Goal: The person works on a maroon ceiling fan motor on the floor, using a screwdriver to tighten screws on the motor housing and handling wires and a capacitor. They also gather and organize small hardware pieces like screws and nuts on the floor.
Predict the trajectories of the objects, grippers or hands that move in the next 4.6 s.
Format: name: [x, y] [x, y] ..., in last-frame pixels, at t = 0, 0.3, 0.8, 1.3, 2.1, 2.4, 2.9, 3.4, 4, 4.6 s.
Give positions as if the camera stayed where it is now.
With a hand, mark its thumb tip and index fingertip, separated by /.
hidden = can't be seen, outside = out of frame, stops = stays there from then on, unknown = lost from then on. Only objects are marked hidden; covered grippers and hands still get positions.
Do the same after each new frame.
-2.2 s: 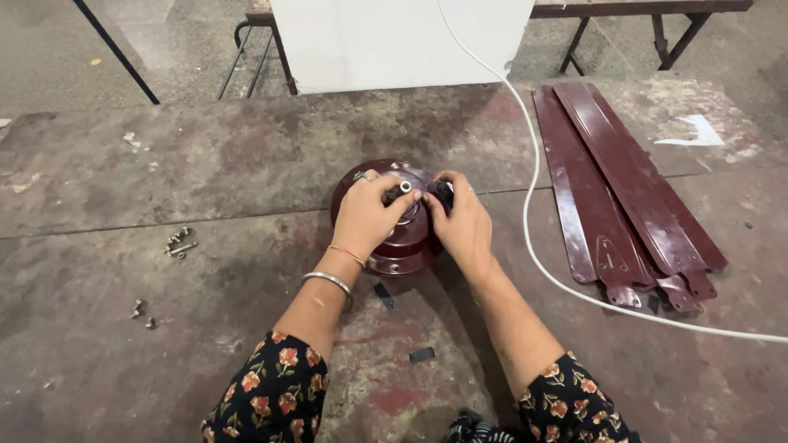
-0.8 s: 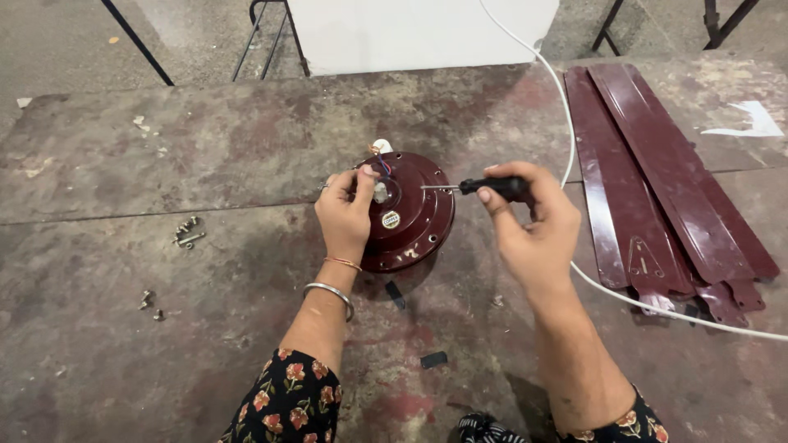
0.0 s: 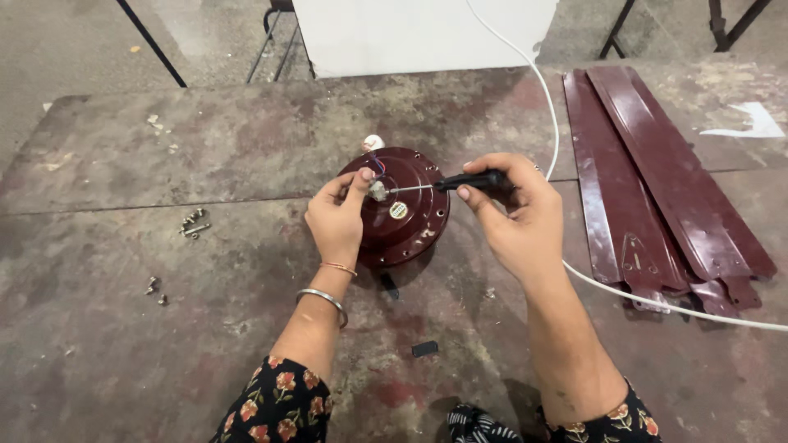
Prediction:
maroon ceiling fan motor: [393, 207] [380, 209] stops
black-handled screwdriver: [451, 183] [437, 183] [441, 178] [435, 183] [445, 178] [449, 218] [452, 214] [431, 211] [423, 215] [422, 213]
left hand: [365, 169]/[359, 173] [367, 188]/[360, 181] [358, 208]/[343, 175] [368, 194]/[361, 177] [388, 200]/[373, 181] [371, 199]/[358, 180] stops
right hand: [464, 190]/[472, 168] [454, 189]/[460, 166] [458, 181]/[465, 161] [443, 189]/[453, 170] [461, 189]/[479, 174] [464, 233]/[463, 209] [457, 232]/[459, 209] [442, 229]/[438, 210] [432, 232]/[432, 211] [432, 228]/[429, 209]

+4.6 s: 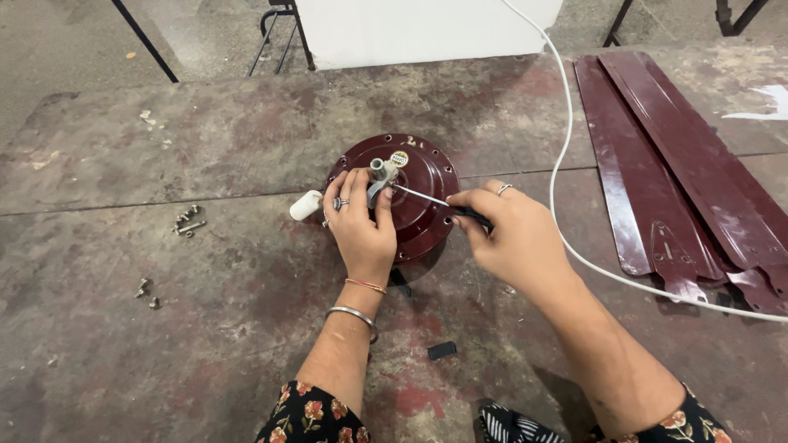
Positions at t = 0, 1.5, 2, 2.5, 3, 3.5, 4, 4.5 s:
right hand: [458, 221]/[454, 201] [442, 221]/[459, 206] [446, 215]/[457, 198] [458, 210]/[465, 190] [467, 220]/[469, 203] [459, 218]/[466, 201] [460, 219]/[470, 203] [452, 214]/[466, 206]

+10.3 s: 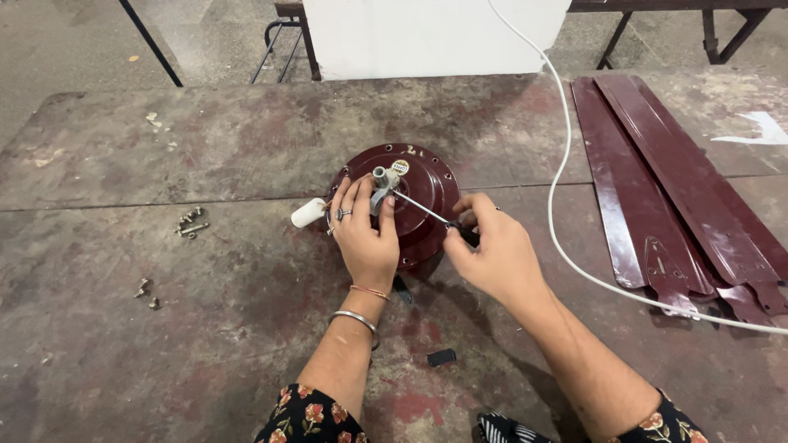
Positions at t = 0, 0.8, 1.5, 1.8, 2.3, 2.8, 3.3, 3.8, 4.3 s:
left hand: [389, 199]/[373, 179] [389, 198]/[371, 175] [388, 199]/[350, 171] [385, 199]/[363, 194] [382, 199]/[370, 201] [378, 198]/[368, 201] [378, 198]/[368, 201] [380, 197]/[367, 200] [377, 199]/[357, 185]
right hand: [451, 230]/[460, 215] [450, 230]/[466, 228] [457, 223]/[464, 227] [462, 228]/[463, 236] [463, 220]/[463, 250] [461, 226]/[471, 214] [461, 227]/[474, 221] [465, 216]/[473, 216] [461, 220]/[459, 230]

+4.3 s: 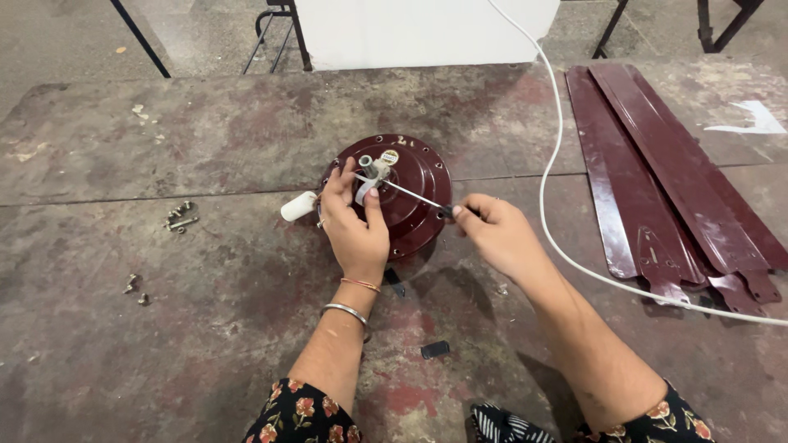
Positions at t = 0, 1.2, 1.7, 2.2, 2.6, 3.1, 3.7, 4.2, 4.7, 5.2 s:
black-handled screwdriver: [438, 207] [437, 205] [439, 208] [437, 209] [444, 196] [443, 199] [441, 198] [441, 203] [442, 177] [451, 195]
left hand: [370, 190]/[349, 175] [373, 188]/[363, 180] stops
right hand: [455, 210]/[453, 220] [445, 212]/[458, 213] [449, 206]/[449, 214] [450, 209]/[455, 222] [451, 210]/[463, 197] [460, 210]/[467, 204] [461, 192]/[460, 202] [446, 214]/[453, 201] [459, 195]/[455, 182] [466, 213]/[460, 190]

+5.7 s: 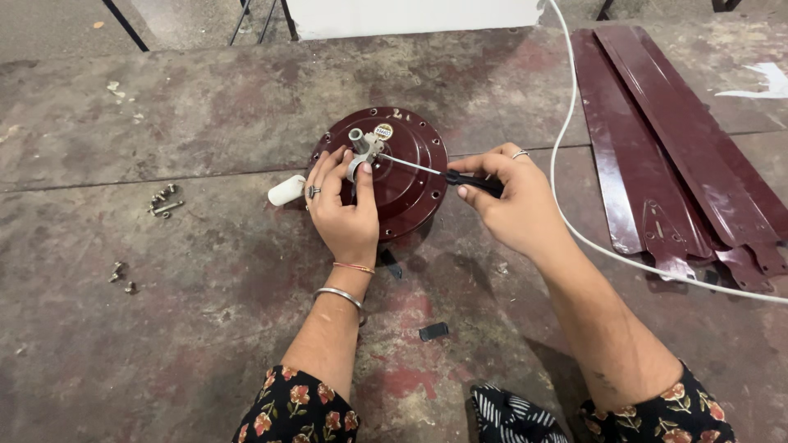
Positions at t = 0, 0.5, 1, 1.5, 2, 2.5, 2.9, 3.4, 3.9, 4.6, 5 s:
black-handled screwdriver: [443, 174] [443, 174] [443, 175] [440, 178] [440, 174] [444, 173] [442, 174] [443, 174] [441, 173] [438, 199] [458, 183]
left hand: [365, 167]/[356, 162] [366, 167]/[356, 164] [367, 167]/[356, 162] [365, 166]/[356, 160] [366, 165]/[356, 159] [366, 167]/[355, 160] [365, 166]/[356, 162] [364, 166]/[355, 163] [365, 166]/[356, 161] [369, 184]/[349, 152] [375, 190]/[358, 159]
right hand: [459, 192]/[454, 168] [459, 192]/[453, 168] [458, 191]/[453, 170] [463, 182]/[464, 181] [454, 187]/[464, 172] [459, 183]/[467, 169] [457, 185]/[463, 173] [458, 183]/[461, 172] [458, 185]/[457, 164] [464, 203]/[472, 190] [474, 197]/[478, 190]

